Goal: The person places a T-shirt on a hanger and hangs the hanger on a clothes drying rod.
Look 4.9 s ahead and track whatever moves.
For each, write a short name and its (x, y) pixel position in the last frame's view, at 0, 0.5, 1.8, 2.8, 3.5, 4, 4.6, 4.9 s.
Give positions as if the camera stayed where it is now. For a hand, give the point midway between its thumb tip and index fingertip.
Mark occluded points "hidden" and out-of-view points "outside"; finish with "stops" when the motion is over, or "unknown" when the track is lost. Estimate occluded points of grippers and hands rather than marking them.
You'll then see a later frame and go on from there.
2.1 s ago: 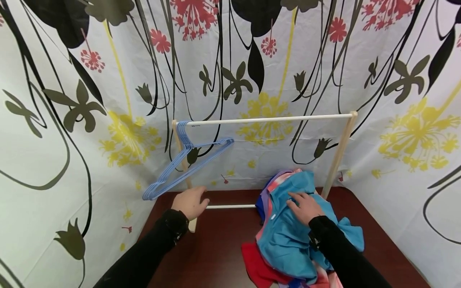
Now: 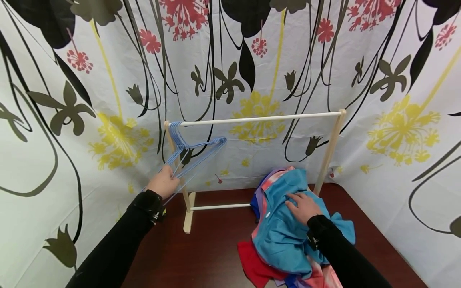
light blue wire hanger: (189, 160) (192, 161) (198, 156) (232, 190) (233, 193) (233, 193) (235, 193) (236, 195)
left hand: (174, 178) (182, 184) (193, 184) (215, 213) (217, 215) stops
right hand: (290, 199) (293, 199) (294, 203) (275, 195) (269, 197) (273, 190) (279, 184) (279, 182)

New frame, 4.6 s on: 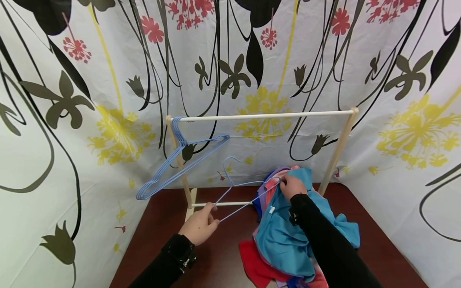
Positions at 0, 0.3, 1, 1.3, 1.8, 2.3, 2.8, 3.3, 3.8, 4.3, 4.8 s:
light blue wire hanger: (238, 193) (239, 195) (245, 194) (248, 195) (253, 194) (262, 193) (267, 192) (271, 192) (275, 192) (278, 191) (286, 190)
left hand: (220, 216) (219, 219) (225, 217) (228, 218) (237, 216) (246, 214) (253, 214) (259, 214) (252, 212) (263, 235) (256, 241)
right hand: (284, 183) (284, 181) (282, 180) (281, 181) (278, 181) (274, 181) (270, 182) (269, 185) (276, 179) (279, 177) (287, 175)

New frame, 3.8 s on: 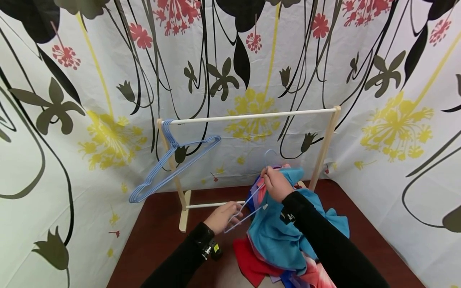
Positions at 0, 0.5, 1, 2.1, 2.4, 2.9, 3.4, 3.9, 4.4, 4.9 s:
light blue wire hanger: (265, 189) (268, 188) (275, 187) (278, 185) (277, 185) (270, 187) (275, 187) stops
left hand: (243, 209) (255, 232) (248, 237) (242, 219) (247, 206) (257, 202) (250, 203) (254, 212) stops
right hand: (265, 176) (269, 174) (276, 172) (279, 172) (276, 174) (268, 180) (275, 177) (275, 175) (290, 170) (302, 172)

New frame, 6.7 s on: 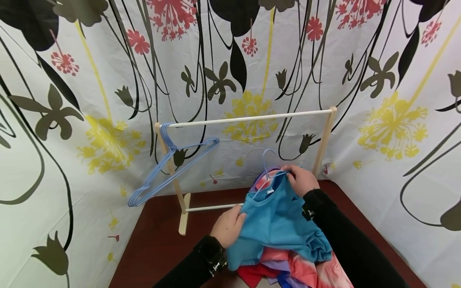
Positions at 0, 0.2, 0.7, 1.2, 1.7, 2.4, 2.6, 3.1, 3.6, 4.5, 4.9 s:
light blue wire hanger: (271, 186) (272, 186) (280, 184) (290, 181) (303, 162) (322, 154) (322, 153) (325, 156) (321, 153) stops
turquoise T-shirt: (278, 222) (279, 223) (284, 223) (294, 223) (308, 214) (327, 205) (329, 206) (326, 205) (314, 195) stops
left hand: (248, 216) (249, 219) (257, 229) (278, 232) (302, 210) (328, 190) (332, 189) (338, 194) (323, 195) (262, 200) (235, 202)
right hand: (289, 172) (292, 171) (297, 169) (297, 164) (304, 146) (325, 134) (326, 134) (328, 142) (334, 138) (278, 166) (277, 178)

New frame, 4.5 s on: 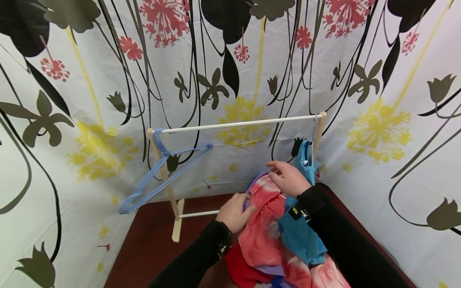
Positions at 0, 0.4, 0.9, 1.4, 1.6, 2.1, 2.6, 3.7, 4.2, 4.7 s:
light blue wire hanger: hidden hidden hidden hidden hidden (177, 165) (176, 166) (181, 160) (192, 170) (214, 186)
left hand: (256, 204) (229, 207) (196, 200) (164, 175) (156, 174) (156, 178) (164, 192) (172, 186) (186, 198) (200, 211)
right hand: (271, 169) (270, 182) (272, 191) (275, 193) (275, 194) (276, 195) (274, 197) (274, 201) stops

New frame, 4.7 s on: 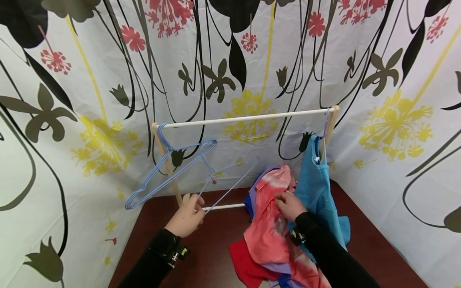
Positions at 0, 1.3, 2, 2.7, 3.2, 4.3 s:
light blue wire hanger: (220, 182) (229, 196) (232, 198) (237, 201) (243, 202) (253, 198)
left hand: (205, 208) (216, 226) (218, 228) (221, 231) (226, 231) (238, 227)
right hand: (279, 199) (259, 198) (274, 184) (280, 180) (279, 180) (270, 183)

